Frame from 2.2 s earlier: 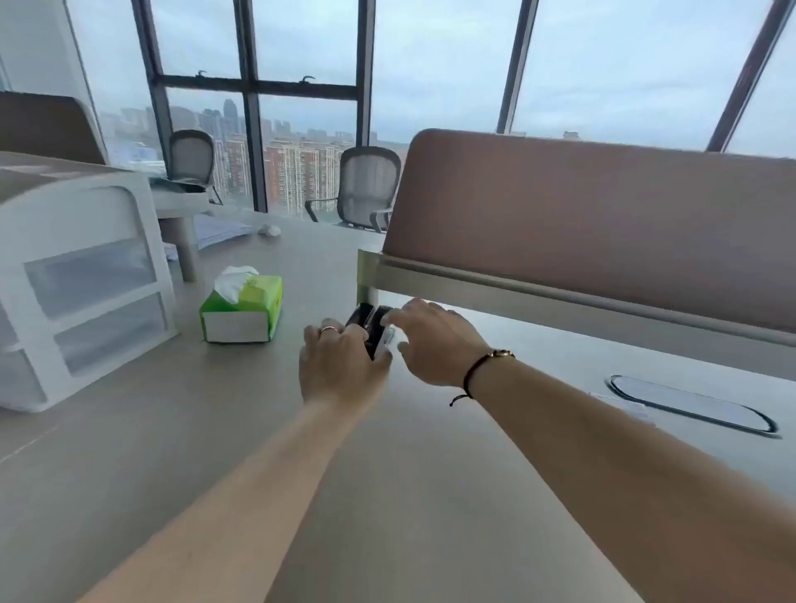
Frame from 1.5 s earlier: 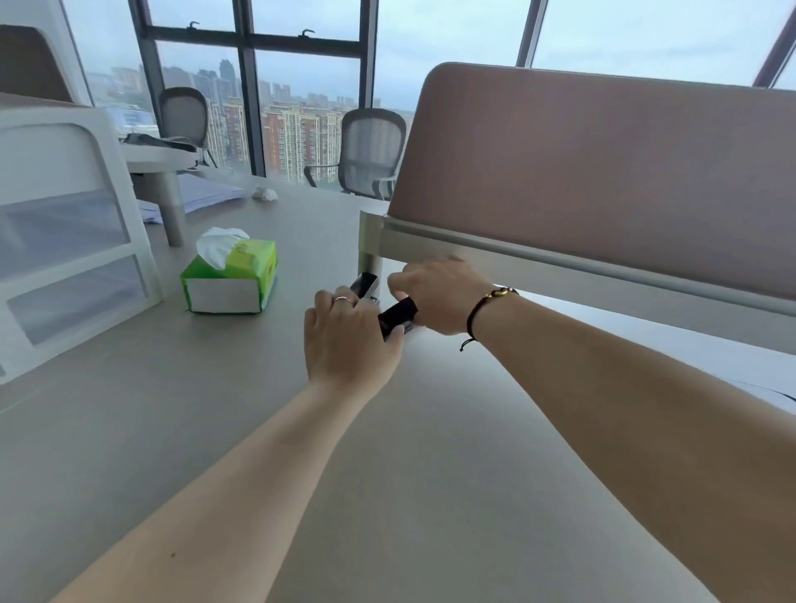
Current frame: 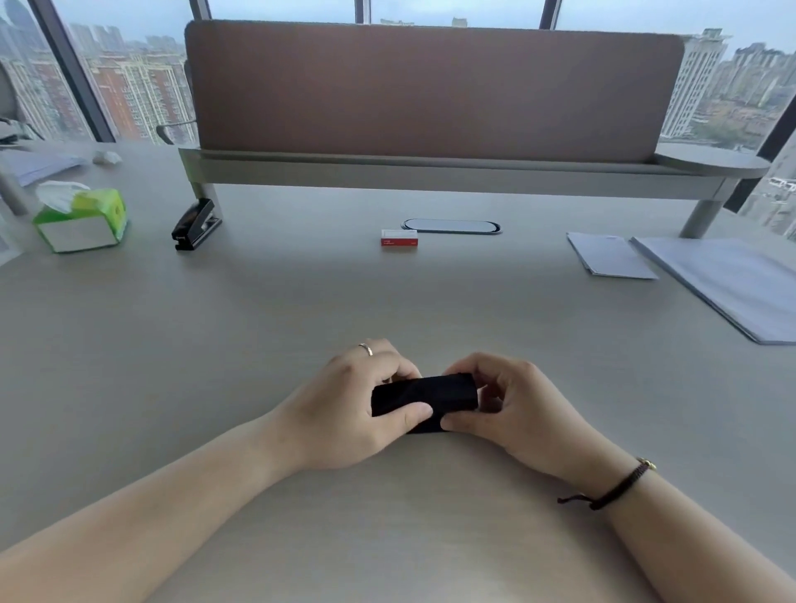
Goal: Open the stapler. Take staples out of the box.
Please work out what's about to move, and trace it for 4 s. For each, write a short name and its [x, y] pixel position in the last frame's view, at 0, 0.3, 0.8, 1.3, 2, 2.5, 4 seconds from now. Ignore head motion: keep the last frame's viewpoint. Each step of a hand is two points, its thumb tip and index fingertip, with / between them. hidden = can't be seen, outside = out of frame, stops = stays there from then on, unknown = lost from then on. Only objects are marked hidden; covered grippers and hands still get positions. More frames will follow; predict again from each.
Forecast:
black stapler: [424, 402] [447, 395] [393, 406] [363, 410] stops
red and white staple box: [399, 237] [399, 237] [399, 237] [399, 237] [399, 237] [399, 237] [410, 341]
left hand: [425, 408]/[424, 392] [481, 407]/[473, 383] [361, 350]/[364, 331] [261, 422]/[269, 399] [340, 271]/[343, 262] [393, 242]/[391, 221] [389, 356]/[394, 322]
right hand: [444, 422]/[444, 389] [446, 424]/[447, 367] [441, 423]/[442, 398] [439, 428]/[441, 403] [422, 310]/[431, 288] [401, 243]/[406, 222] [414, 360]/[406, 317]

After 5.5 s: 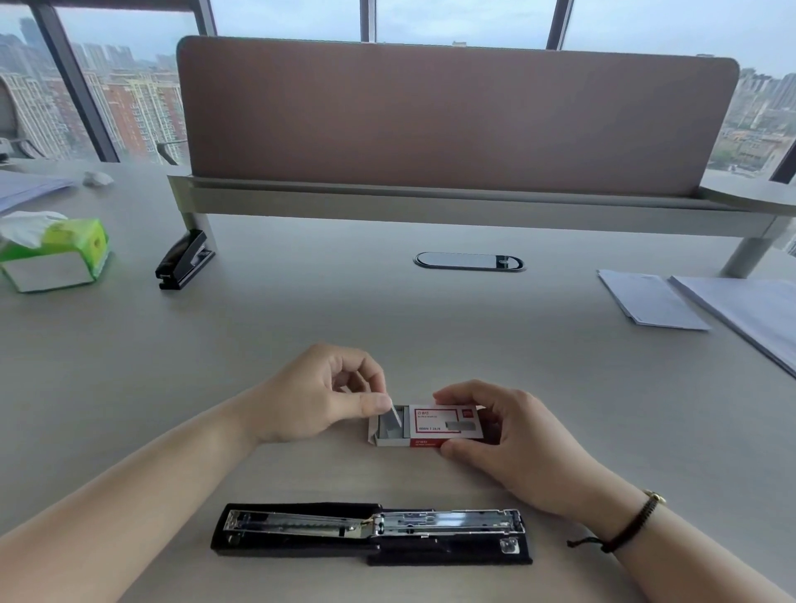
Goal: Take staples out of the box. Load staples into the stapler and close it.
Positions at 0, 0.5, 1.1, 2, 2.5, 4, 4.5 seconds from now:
black stapler: [372, 533] [372, 533] [372, 533] [372, 533] [458, 539] [448, 533] [394, 536]
strip of staples: [396, 414] [381, 396] [396, 397] [443, 415] [488, 519] [496, 521] hidden
left hand: [395, 404]/[381, 405] [374, 378]/[364, 384] [386, 382]/[381, 390] [406, 399]/[398, 404] [494, 546]/[480, 509] [455, 569]/[470, 476] [341, 576]/[343, 527]
right hand: [442, 446]/[433, 395] [443, 447]/[432, 396] [429, 446]/[421, 402] [446, 434]/[458, 430] [493, 543]/[498, 528] [498, 560]/[501, 527] [491, 563]/[504, 539]

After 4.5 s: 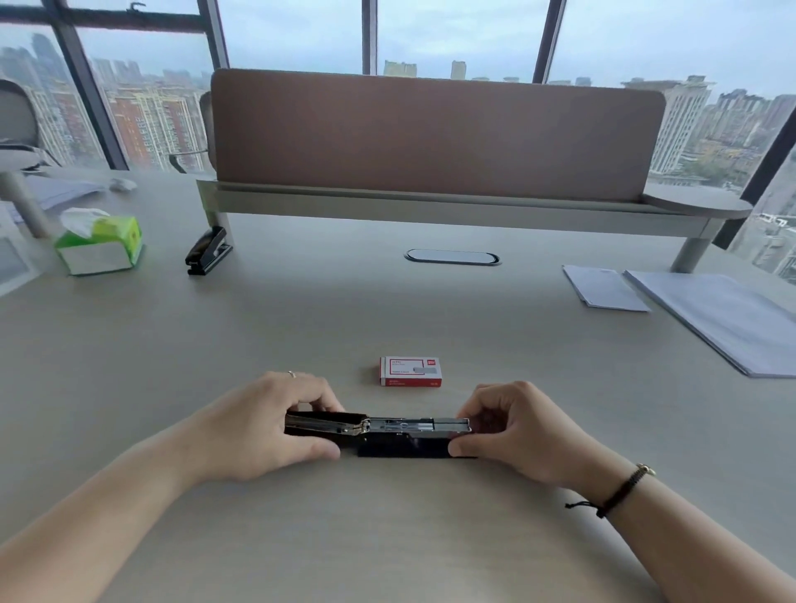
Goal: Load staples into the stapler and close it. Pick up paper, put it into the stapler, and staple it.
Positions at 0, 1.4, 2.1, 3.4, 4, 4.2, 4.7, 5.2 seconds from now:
black stapler: [378, 434] [430, 436] [417, 436] stops
small white paper sheet: [604, 287] [604, 287] [604, 287] [609, 278] [613, 274] [619, 266] [598, 218] [539, 322]
left hand: [340, 454]/[341, 423] [439, 453]/[441, 417] [461, 369]/[456, 348] [589, 290]/[585, 279] [596, 289]/[590, 282] [600, 280]/[593, 278] [580, 244]/[571, 247] [501, 349]/[489, 355]
right hand: [447, 452]/[458, 438] [461, 423]/[454, 421] [493, 365]/[491, 353] [604, 298]/[607, 299] [605, 297]/[614, 300] [606, 297]/[616, 295] [613, 245]/[620, 249] [564, 343]/[540, 341]

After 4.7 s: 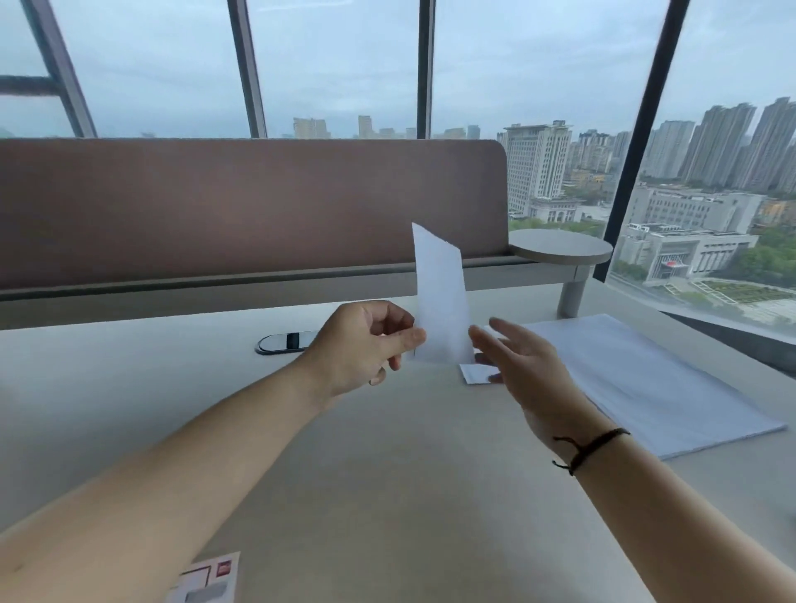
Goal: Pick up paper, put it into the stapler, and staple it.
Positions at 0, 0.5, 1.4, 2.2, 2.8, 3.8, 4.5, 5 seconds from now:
small white paper sheet: [440, 298] [308, 553] outside outside outside outside outside outside
left hand: [424, 335]/[415, 339] [268, 596]/outside outside outside outside [224, 578]/outside outside outside
right hand: [465, 329]/[484, 321] [379, 548]/[358, 530] outside outside outside outside outside outside

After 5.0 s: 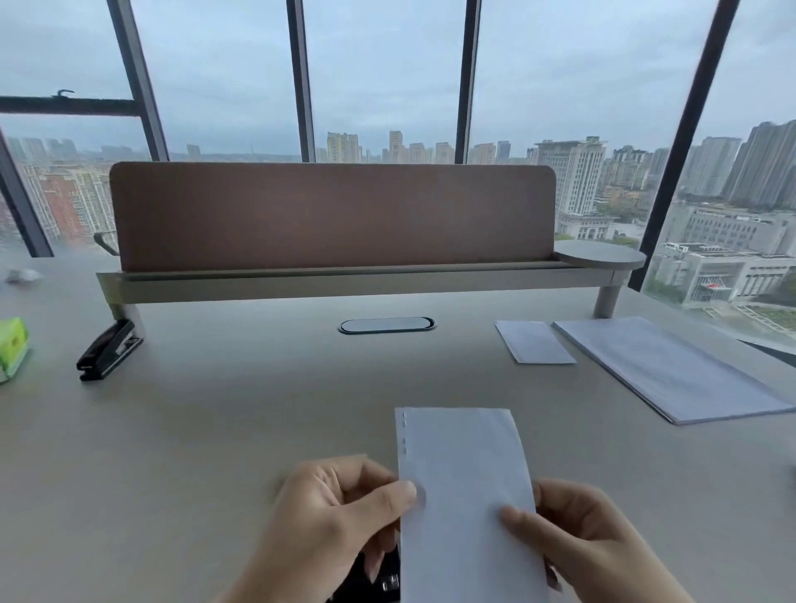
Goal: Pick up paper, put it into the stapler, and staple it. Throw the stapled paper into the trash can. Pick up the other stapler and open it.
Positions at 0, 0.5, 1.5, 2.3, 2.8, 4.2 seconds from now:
black stapler: [371, 582] [371, 582] hidden hidden hidden outside
small white paper sheet: [466, 504] [527, 578] outside outside outside hidden
left hand: [418, 505]/[407, 518] [462, 539]/[453, 575] outside outside outside [306, 590]/[302, 568]
right hand: [511, 527]/[495, 539] [555, 599]/[534, 597] outside outside outside [323, 568]/[345, 511]

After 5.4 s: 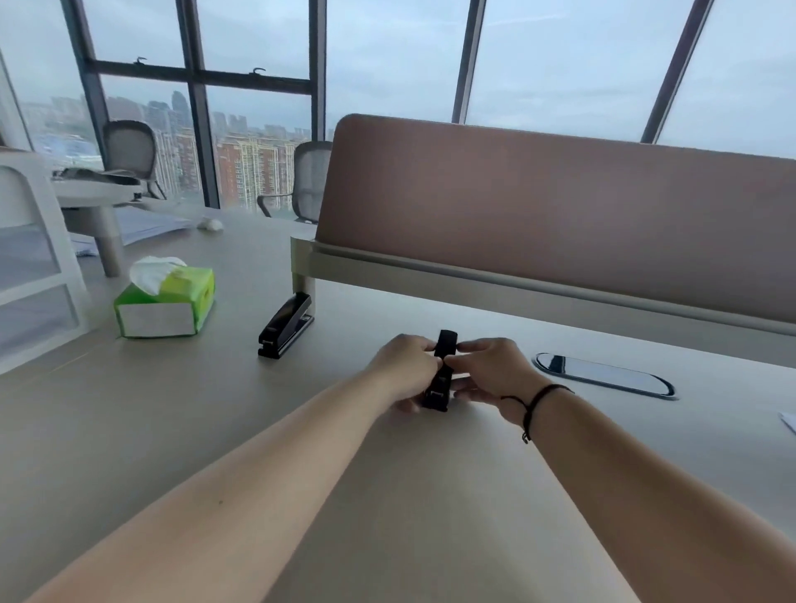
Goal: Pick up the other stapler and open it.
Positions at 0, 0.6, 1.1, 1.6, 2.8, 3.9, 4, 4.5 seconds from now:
black stapler: [440, 370] [470, 347] stops
black stapler: [286, 326] [286, 326] [288, 316] [285, 326] outside outside outside outside
left hand: [437, 360]/[451, 351] [450, 350]/[449, 336] [288, 330]/[263, 311] [273, 332]/[271, 328] outside unknown
right hand: [444, 363]/[455, 350] [490, 337]/[492, 356] [325, 322]/[302, 304] [301, 318]/[284, 318] outside outside outside outside

